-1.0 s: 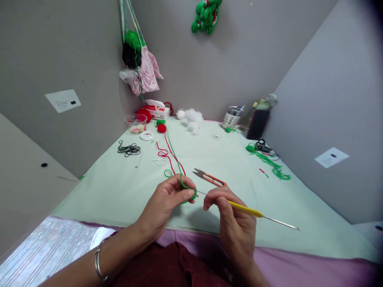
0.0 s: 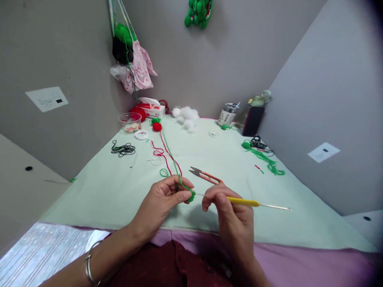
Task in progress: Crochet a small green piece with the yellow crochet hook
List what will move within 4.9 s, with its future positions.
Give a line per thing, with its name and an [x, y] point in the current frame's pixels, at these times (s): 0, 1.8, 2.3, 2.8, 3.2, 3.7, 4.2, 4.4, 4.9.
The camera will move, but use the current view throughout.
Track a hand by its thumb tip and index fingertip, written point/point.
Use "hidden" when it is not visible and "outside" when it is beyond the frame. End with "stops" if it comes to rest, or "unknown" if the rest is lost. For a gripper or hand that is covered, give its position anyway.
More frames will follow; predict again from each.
yellow crochet hook: [242, 202] [249, 187] [250, 201] [245, 197] [243, 197] [256, 194] [231, 234] [261, 203] [263, 202]
small green crochet piece: [191, 196] [215, 187] [210, 188] [204, 189] [208, 193] [205, 193] [207, 192] [205, 193] [202, 188]
loose green working yarn: [168, 155] hidden [134, 146] [136, 148] [137, 150] [138, 151] [140, 155] stops
right hand: [217, 193]/[205, 203] [217, 182]/[219, 184] [212, 186]/[215, 189] [219, 187]/[209, 185] [217, 188]/[211, 187] [232, 190]/[219, 192] [213, 203]/[205, 195] [229, 193]/[218, 194] [229, 192]/[219, 191]

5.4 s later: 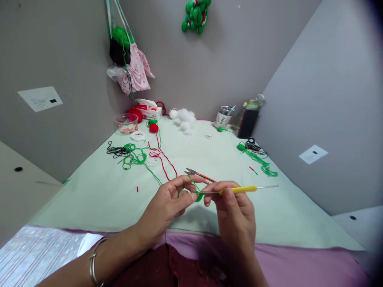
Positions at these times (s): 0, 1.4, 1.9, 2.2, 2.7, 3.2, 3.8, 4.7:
yellow crochet hook: [238, 190] [247, 203] [250, 204] [240, 196] [251, 202] [233, 232] [246, 216] [252, 202]
right hand: [225, 187]/[212, 191] [219, 193]/[209, 194] [220, 193]/[210, 192] [216, 189]/[208, 189] [224, 196]/[211, 196] [211, 205]/[202, 197] [216, 199]/[208, 194] [226, 196]/[213, 196]

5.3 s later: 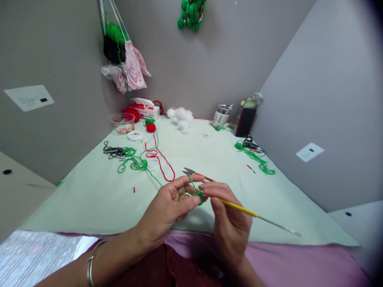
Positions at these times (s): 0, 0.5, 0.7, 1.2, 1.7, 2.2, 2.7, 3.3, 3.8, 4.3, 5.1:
yellow crochet hook: [239, 208] [248, 203] [241, 200] [247, 196] [234, 238] [245, 204] [247, 202] [250, 201] [238, 195] [252, 206] [241, 205]
right hand: [215, 197]/[205, 196] [220, 193]/[211, 194] [215, 191]/[207, 191] [228, 193]/[214, 194] [206, 206]/[196, 199] [220, 195]/[210, 196] [222, 194]/[212, 195] [222, 192]/[214, 191] [220, 189]/[211, 189] [222, 198]/[210, 195] [213, 193]/[205, 192]

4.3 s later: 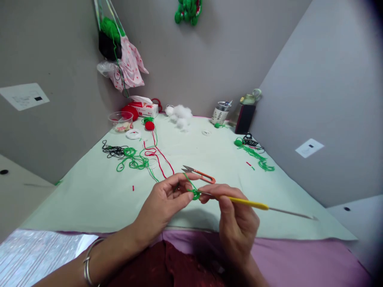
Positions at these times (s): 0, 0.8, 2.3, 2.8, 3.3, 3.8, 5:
yellow crochet hook: [249, 203] [239, 202] [237, 211] [230, 223] [227, 205] [224, 204] [211, 186]
small green crochet piece: [196, 194] [197, 193] [199, 193] [200, 195] [197, 192] [193, 196] [181, 185]
loose green working yarn: [134, 159] [136, 163] [138, 164] [139, 165] [138, 165] [139, 165] [143, 166]
left hand: [196, 192]/[200, 177] [202, 193]/[204, 180] [205, 191]/[202, 173] [205, 187]/[203, 171] [205, 191]/[202, 172] [199, 185]/[196, 188] [185, 176]/[179, 179]
right hand: [220, 195]/[208, 193] [211, 191]/[202, 189] [206, 197]/[199, 192] [209, 194]/[204, 187] [200, 191]/[199, 190] [199, 193]/[196, 188] unknown

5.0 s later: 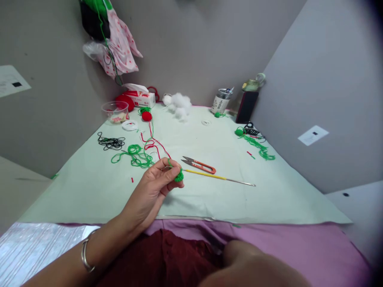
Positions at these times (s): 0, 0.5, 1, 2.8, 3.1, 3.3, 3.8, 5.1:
yellow crochet hook: [211, 175] [189, 169] [180, 161] [205, 147] [186, 141] [181, 161] [200, 190] [206, 185]
small green crochet piece: [178, 176] [166, 177] [155, 169] [197, 147] [167, 142] [160, 165] [170, 176] [177, 178]
loose green working yarn: [136, 157] [114, 156] [113, 151] [129, 158] [112, 154] [105, 151] [117, 155] [124, 156]
left hand: [183, 167]/[176, 170] [170, 164]/[165, 169] [162, 157]/[156, 161] [201, 140]/[196, 142] [174, 132]/[168, 137] [163, 150]/[158, 155] [175, 163]/[173, 159] [178, 169]/[181, 159]

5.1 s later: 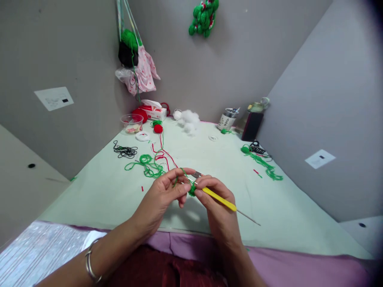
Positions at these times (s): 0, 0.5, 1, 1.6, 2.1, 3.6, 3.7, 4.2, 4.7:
yellow crochet hook: [220, 199] [220, 198] [214, 203] [224, 210] [223, 205] [221, 210] [216, 211] [217, 210] [218, 207]
left hand: [194, 182]/[196, 172] [189, 178]/[190, 170] [189, 178]/[188, 172] [188, 180]/[190, 176] [193, 187]/[192, 181] [190, 185]/[187, 197] [191, 187]/[191, 200] [187, 190]/[181, 201] [184, 181]/[182, 190]
right hand: [193, 189]/[196, 190] [194, 189]/[201, 190] [190, 189]/[192, 191] [193, 194]/[201, 199] [197, 190]/[202, 192] [194, 191]/[202, 195] [191, 194]/[198, 197] [191, 199]/[197, 199] [194, 193]/[198, 192]

